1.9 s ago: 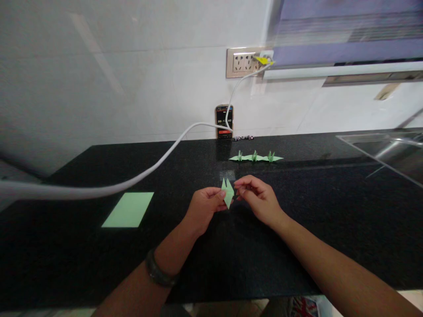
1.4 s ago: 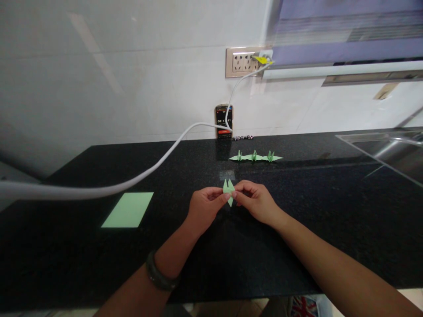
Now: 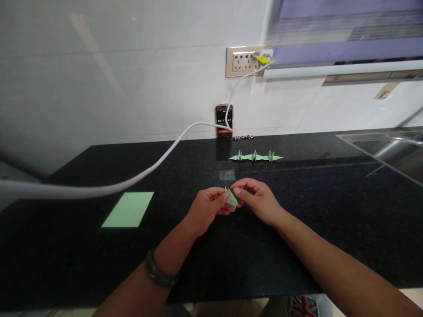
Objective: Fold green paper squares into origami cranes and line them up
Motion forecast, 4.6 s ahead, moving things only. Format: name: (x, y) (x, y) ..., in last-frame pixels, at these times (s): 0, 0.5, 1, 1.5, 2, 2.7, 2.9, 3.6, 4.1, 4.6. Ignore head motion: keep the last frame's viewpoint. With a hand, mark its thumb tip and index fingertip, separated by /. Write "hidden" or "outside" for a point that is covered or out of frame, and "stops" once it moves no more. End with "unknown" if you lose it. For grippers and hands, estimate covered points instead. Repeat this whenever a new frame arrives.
green origami paper crane: (231, 199) (232, 200) (232, 207) (232, 208) (232, 205) (229, 199) stops
right hand: (234, 191)/(232, 190) (232, 197)/(231, 196) (236, 200)/(229, 192) (238, 200)/(234, 198) (238, 199)/(236, 201) (237, 201)/(234, 202) (237, 200)/(234, 202) (235, 202)/(233, 204) stops

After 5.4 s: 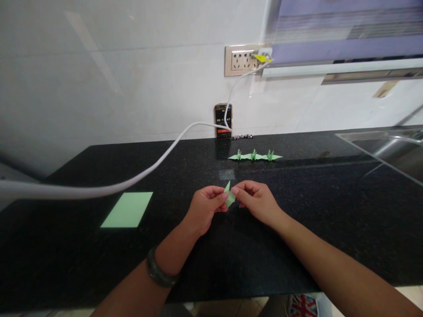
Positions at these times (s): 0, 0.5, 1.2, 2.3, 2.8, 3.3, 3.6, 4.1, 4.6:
left hand: (229, 194)/(228, 194) (229, 193)/(228, 196) (228, 193)/(227, 194) (225, 191)/(230, 203) (225, 192)/(229, 197) (225, 191)/(227, 201) (226, 191)/(227, 201) stops
right hand: (234, 189)/(235, 197) (237, 189)/(240, 195) (234, 192)/(230, 182) (233, 193)/(233, 198) (234, 189)/(235, 195) (234, 190)/(241, 204) (235, 190)/(241, 204) (235, 190)/(238, 201) (236, 190)/(239, 200)

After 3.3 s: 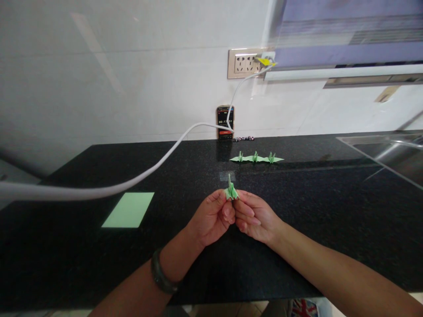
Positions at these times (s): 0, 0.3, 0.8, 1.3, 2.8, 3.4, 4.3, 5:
green origami paper crane: (231, 192) (232, 191) (232, 192) (233, 193) (231, 193) (232, 207) (232, 194) (235, 194)
right hand: (236, 193)/(243, 207) (237, 193)/(243, 206) (237, 193)/(240, 204) (238, 193)/(241, 203) (236, 196)/(237, 197) (237, 206)/(241, 215) (240, 196)/(237, 208) (240, 196)/(240, 204)

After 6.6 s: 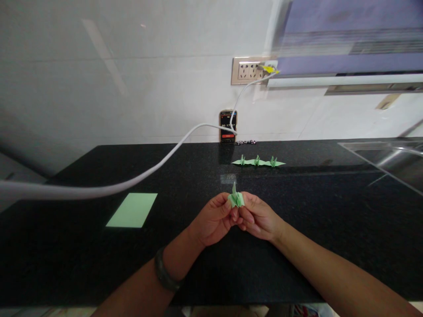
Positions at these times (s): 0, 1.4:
left hand: (231, 202)/(232, 207) (224, 195)/(223, 205)
right hand: (243, 196)/(242, 210) (244, 195)/(244, 201)

